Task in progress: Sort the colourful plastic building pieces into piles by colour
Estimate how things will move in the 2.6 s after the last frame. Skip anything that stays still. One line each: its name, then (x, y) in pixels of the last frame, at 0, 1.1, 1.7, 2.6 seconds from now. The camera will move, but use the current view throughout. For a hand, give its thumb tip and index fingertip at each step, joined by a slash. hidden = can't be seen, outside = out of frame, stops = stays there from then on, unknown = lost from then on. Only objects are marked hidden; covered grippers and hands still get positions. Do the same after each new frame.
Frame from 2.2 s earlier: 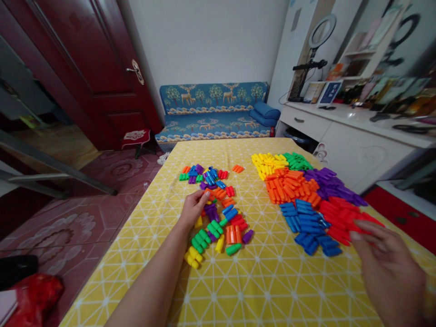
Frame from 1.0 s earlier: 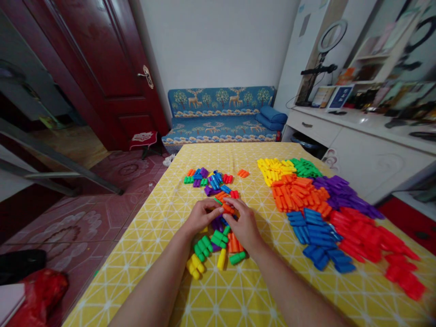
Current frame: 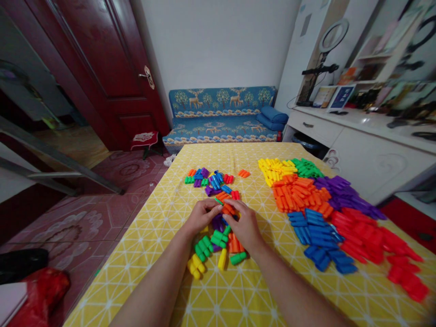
orange building piece: (229, 209) (234, 198) (312, 187) hidden
left hand: (223, 207)/(221, 217) (215, 197)/(216, 206) (215, 196)/(215, 205) (212, 209)/(218, 194)
right hand: (226, 214)/(223, 201) (235, 204)/(235, 195) (304, 186)/(309, 175) (227, 212)/(219, 197)

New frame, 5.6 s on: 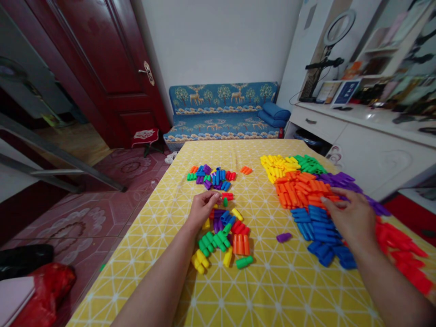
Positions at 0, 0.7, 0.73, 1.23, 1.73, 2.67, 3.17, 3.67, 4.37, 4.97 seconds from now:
single purple peg piece: (284, 237) (284, 237) (284, 237) (284, 237) (265, 231) (240, 197) (240, 197) (240, 197) hidden hidden
pile of blue pieces: (322, 234) (318, 243) (318, 244) (318, 247) (329, 248) stops
orange three-peg piece: (246, 170) (246, 170) (246, 170) (246, 170) (246, 170) (250, 169) (231, 181) (238, 185) stops
cluster of mixed-colour pieces: (214, 177) (214, 177) (214, 177) (214, 177) (214, 177) (214, 177) (214, 177) (210, 184) (218, 194) hidden
left hand: (220, 194)/(223, 198) (220, 194)/(222, 197) (220, 194)/(222, 197) (221, 195)/(223, 198) (218, 193)/(221, 197) (252, 180)/(256, 169) (232, 185)/(234, 180) (222, 181)/(220, 173) (219, 191)/(222, 193) (215, 205)/(224, 195)

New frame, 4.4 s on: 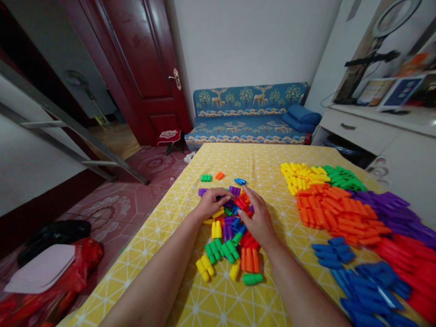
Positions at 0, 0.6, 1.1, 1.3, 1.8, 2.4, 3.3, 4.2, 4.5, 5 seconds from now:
purple building piece: hidden (244, 202) (246, 207) (249, 206) (252, 203) (353, 243) hidden hidden hidden hidden
purple building piece: hidden hidden hidden hidden hidden hidden hidden (243, 200) (252, 196) (249, 198)
left hand: (232, 196)/(234, 199) (227, 210)/(237, 201) (226, 204)/(234, 198) (228, 206)/(232, 199) (231, 200)/(233, 197) (230, 199)/(231, 195) (230, 198)/(231, 194) (235, 203)/(232, 190) (204, 182)/(207, 180) (208, 195)/(208, 191)
right hand: (242, 209)/(243, 186) (248, 207)/(245, 199) (244, 207)/(239, 204) (246, 205)/(243, 201) (251, 204)/(247, 199) (358, 249)/(355, 242) unknown

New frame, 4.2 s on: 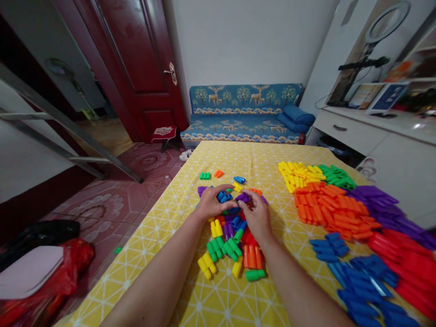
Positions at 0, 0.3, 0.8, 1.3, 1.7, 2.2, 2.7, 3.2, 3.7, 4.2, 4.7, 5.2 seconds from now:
purple building piece: (244, 198) (253, 194) (250, 195) (250, 196) (244, 199) (254, 199) (254, 199) hidden hidden hidden hidden hidden
purple building piece: (202, 191) (202, 191) (202, 190) (203, 188) (238, 194) hidden hidden hidden hidden hidden hidden hidden
left hand: (236, 201)/(233, 188) (205, 180)/(207, 178) (207, 193)/(207, 189) (206, 190)/(206, 185) (235, 193)/(236, 193) (241, 199)/(242, 199) (240, 202)/(245, 194) (233, 193)/(227, 201) (231, 208)/(239, 193) (230, 198)/(237, 194) (234, 199)/(244, 192) (232, 199)/(234, 197)
right hand: (242, 202)/(242, 190) (252, 197)/(255, 187) (249, 198)/(250, 188) (248, 199)/(248, 190) (243, 202)/(243, 187) (250, 197)/(248, 193) (257, 194)/(252, 193) (253, 198)/(250, 198) (240, 207)/(239, 196) (237, 211)/(232, 200) (240, 210)/(238, 202) (234, 209)/(237, 199)

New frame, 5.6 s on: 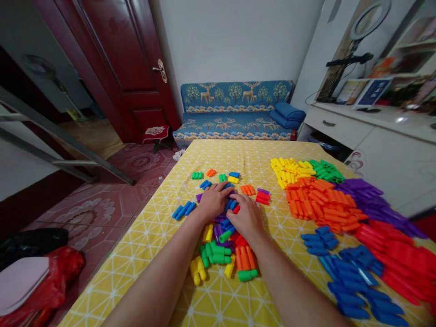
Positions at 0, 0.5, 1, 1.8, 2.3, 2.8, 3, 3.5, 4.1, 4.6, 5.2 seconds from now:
small bunch of blue pieces: (232, 204) (241, 198) (236, 198) (263, 197) (344, 238) hidden hidden hidden hidden hidden hidden
handful of blue pieces: hidden hidden hidden hidden hidden hidden (217, 188) (184, 197) (223, 169) (240, 172) (236, 192)
left hand: (226, 197)/(234, 188) (225, 198)/(228, 194) (234, 204)/(237, 191) (239, 212)/(239, 192) (236, 204)/(236, 199) (216, 194)/(217, 179) (218, 192)/(223, 181) (189, 194)/(189, 191) (220, 174)/(227, 167) (238, 180)/(241, 173) (242, 202)/(238, 193)
right hand: (231, 208)/(231, 195) (242, 200)/(240, 193) (243, 197)/(240, 192) (262, 201)/(266, 191) (339, 230)/(336, 217) (234, 201)/(243, 187) (229, 202)/(233, 187) (232, 198)/(235, 187) (233, 195)/(235, 188) (237, 193)/(239, 186) (244, 191)/(245, 186)

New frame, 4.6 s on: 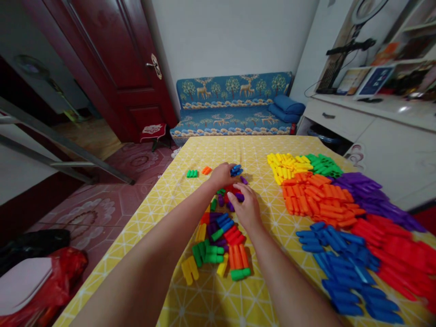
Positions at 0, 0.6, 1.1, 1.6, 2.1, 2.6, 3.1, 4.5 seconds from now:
handful of blue pieces: (235, 170) (230, 191) (233, 192) (225, 187) (246, 191) (240, 191) (235, 191) (231, 205)
left hand: (233, 178)/(236, 170) (235, 201)/(232, 191) (233, 196)/(228, 202) (223, 187)/(223, 193) (214, 181)/(215, 187) (225, 202)/(236, 189) (228, 196)/(226, 192) (227, 197)/(225, 205)
right hand: (231, 192)/(233, 185) (237, 190)/(239, 185) (240, 188)/(246, 186) (239, 191)/(239, 188) (238, 192)/(241, 187) (238, 193)/(241, 182) (236, 191)/(239, 185) (229, 207)/(225, 195)

